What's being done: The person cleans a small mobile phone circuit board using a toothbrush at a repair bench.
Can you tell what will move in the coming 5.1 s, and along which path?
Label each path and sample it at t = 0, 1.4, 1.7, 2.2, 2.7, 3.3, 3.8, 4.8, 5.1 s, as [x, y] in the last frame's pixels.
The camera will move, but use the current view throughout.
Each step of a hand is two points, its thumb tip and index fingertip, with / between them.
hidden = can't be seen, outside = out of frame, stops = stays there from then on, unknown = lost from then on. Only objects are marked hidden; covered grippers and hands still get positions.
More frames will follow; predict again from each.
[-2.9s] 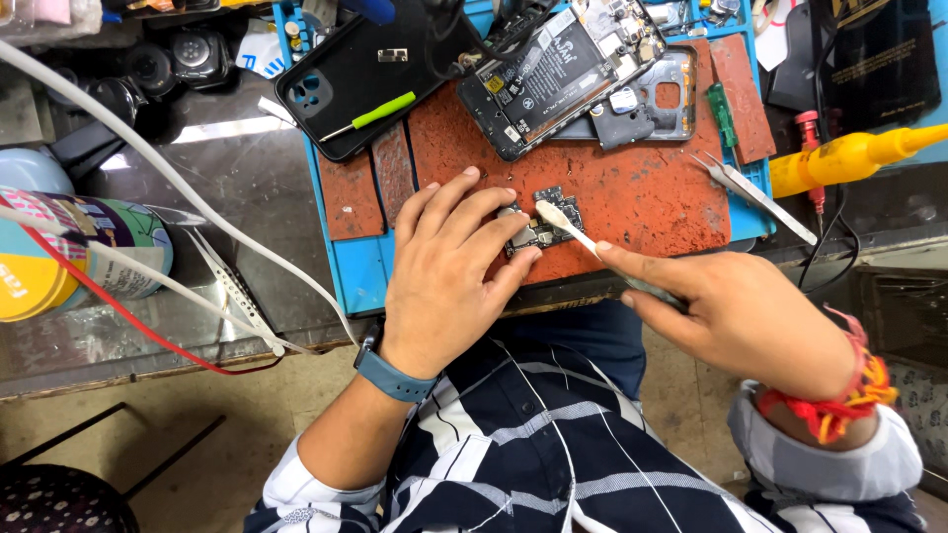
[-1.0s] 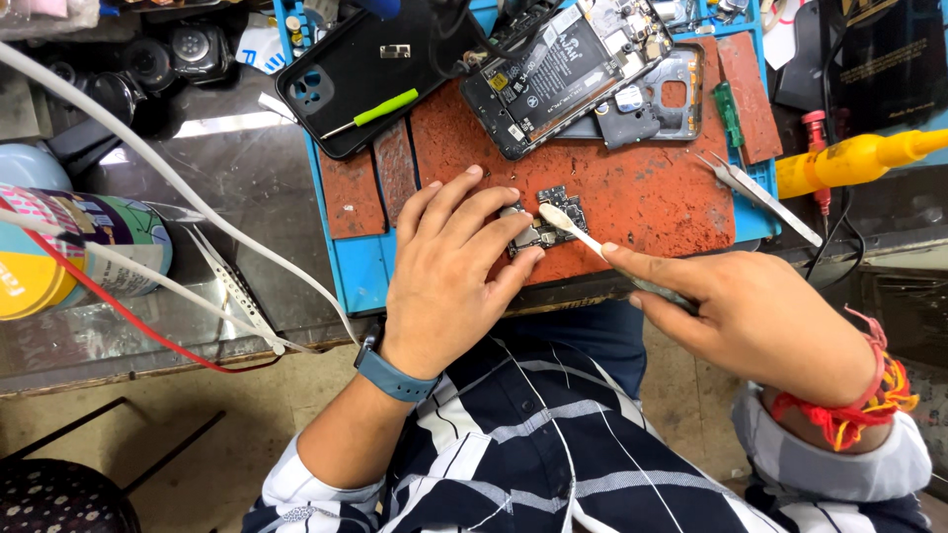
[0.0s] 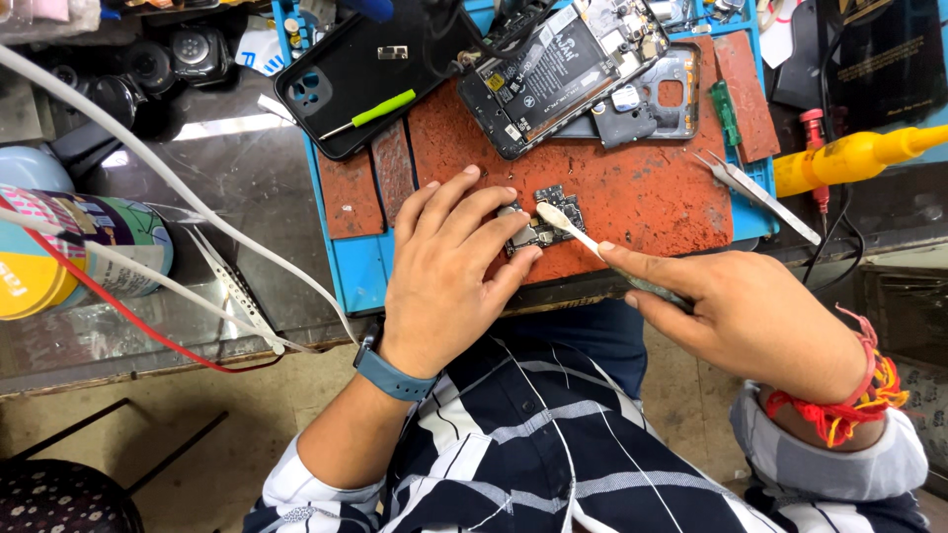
white toothbrush with grey-green handle: [607, 255] [612, 253] [603, 246] [617, 253] [615, 256] [613, 266] [638, 277] [607, 256] [615, 262]
small phone circuit board: hidden [541, 221] [540, 220] [538, 220] [536, 223] [537, 232] [525, 239] [541, 229] [543, 229]
right hand: [630, 309]/[599, 241] [633, 308]/[601, 240] [626, 302]/[597, 233] [636, 308]/[609, 243] [633, 309]/[605, 244] [638, 320]/[608, 258] [655, 332]/[636, 272] [638, 311]/[608, 245] [639, 316]/[604, 243]

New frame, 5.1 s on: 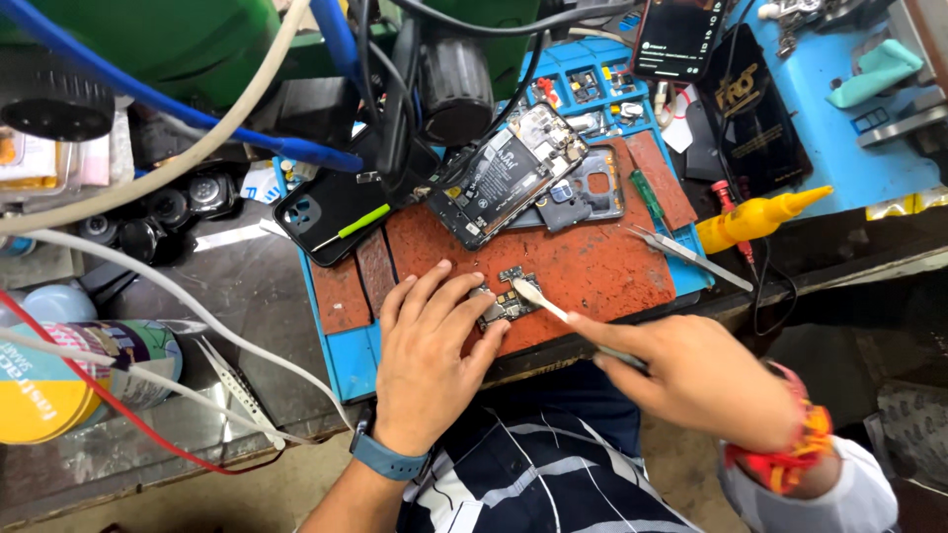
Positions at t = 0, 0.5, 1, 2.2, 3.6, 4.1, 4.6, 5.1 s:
white toothbrush with grey-green handle: [575, 323] [587, 327] [565, 326] [550, 309] [571, 326] [572, 327] [531, 316] [607, 310]
small phone circuit board: [507, 299] [507, 295] [501, 296] [487, 295] [491, 301] stops
left hand: [501, 328]/[488, 298] [504, 324]/[490, 297] [498, 325]/[483, 296] [492, 327]/[474, 297] [476, 319]/[479, 288] [478, 321]/[458, 267] [480, 325]/[461, 273] [475, 318]/[468, 273]
right hand: [602, 370]/[563, 306] [607, 375]/[570, 312] [585, 374]/[549, 309] [574, 362]/[547, 299] [596, 369]/[562, 317] [597, 370]/[564, 320] [561, 352]/[519, 307] [632, 357]/[603, 305]

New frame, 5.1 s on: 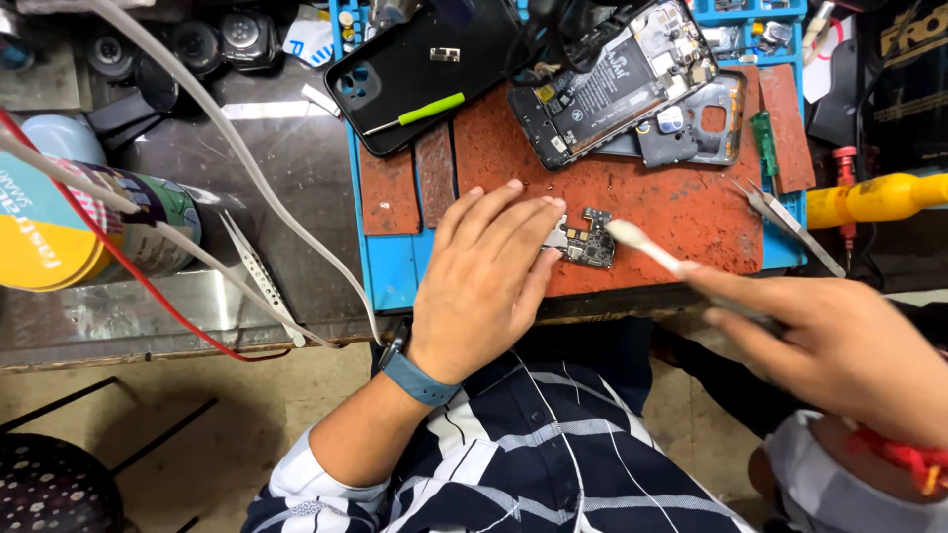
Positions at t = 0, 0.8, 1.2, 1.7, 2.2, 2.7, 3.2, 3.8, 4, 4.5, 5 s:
white toothbrush with grey-green handle: [689, 272] [659, 273] [693, 263] [691, 288] [670, 281] [674, 303] [675, 312] [682, 301] [656, 243] [672, 234] [656, 255]
small phone circuit board: [579, 241] [586, 246] [599, 256] [593, 255] [595, 257] [594, 255] [597, 256] [597, 257] [600, 262] stops
left hand: [552, 254]/[558, 201] [550, 259]/[563, 226] [548, 266]/[566, 234] [573, 277]/[566, 228] [580, 285]/[565, 229] [577, 284]/[567, 227] [573, 288]/[566, 227] [575, 290]/[555, 244] [577, 293]/[578, 225] [576, 286]/[555, 254] [596, 280]/[582, 228]
right hand: [707, 327]/[685, 266] [674, 321]/[657, 266] [706, 320]/[688, 254] [694, 337]/[683, 278] [678, 334]/[665, 274] [688, 353]/[670, 296] [683, 356]/[654, 300] [701, 355]/[677, 286] [673, 300]/[657, 237] [690, 286]/[674, 235] [676, 301]/[664, 257]

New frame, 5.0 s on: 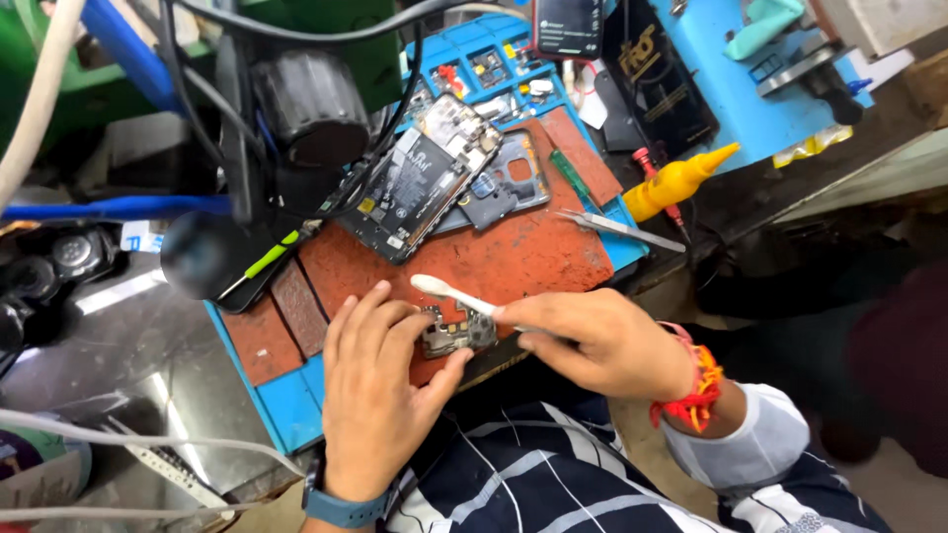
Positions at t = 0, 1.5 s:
white toothbrush with grey-green handle: [496, 312] [511, 326]
small phone circuit board: [458, 332] [429, 329]
left hand: [460, 352]/[424, 316] [444, 350]/[405, 293]
right hand: [529, 344]/[502, 312] [553, 362]/[512, 325]

